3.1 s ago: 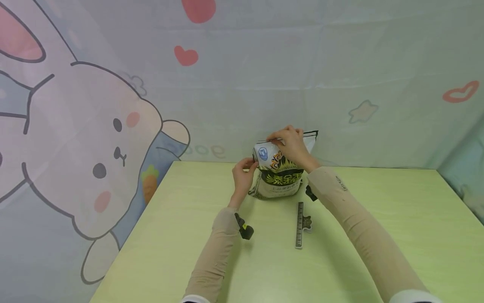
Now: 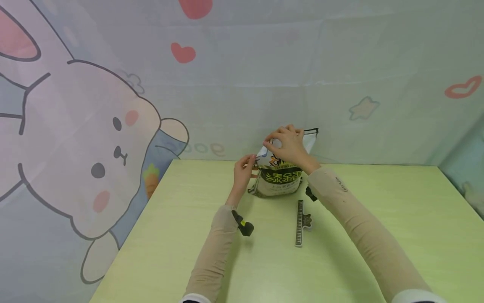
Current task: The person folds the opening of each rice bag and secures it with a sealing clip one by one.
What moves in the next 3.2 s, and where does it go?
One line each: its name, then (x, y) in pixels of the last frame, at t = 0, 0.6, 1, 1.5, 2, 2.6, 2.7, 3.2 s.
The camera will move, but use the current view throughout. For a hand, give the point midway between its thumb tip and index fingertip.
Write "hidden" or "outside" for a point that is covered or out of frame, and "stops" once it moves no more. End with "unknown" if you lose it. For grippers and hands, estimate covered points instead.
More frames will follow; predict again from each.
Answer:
right hand: (261, 144) (264, 142) (265, 141) (267, 138) stops

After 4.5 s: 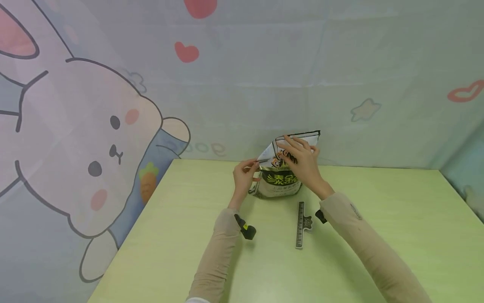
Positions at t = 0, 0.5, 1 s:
right hand: (275, 150) (279, 157) (285, 166)

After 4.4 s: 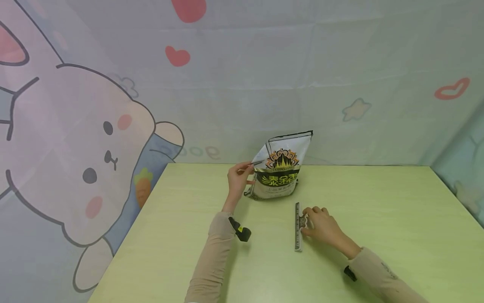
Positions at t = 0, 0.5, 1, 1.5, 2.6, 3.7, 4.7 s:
long metal sealing clip: (299, 226) (306, 226) (302, 221) (300, 218) (300, 190) (291, 162) (288, 137)
right hand: (297, 217) (300, 215) (296, 219) (295, 216) (297, 182) (290, 161) (283, 135)

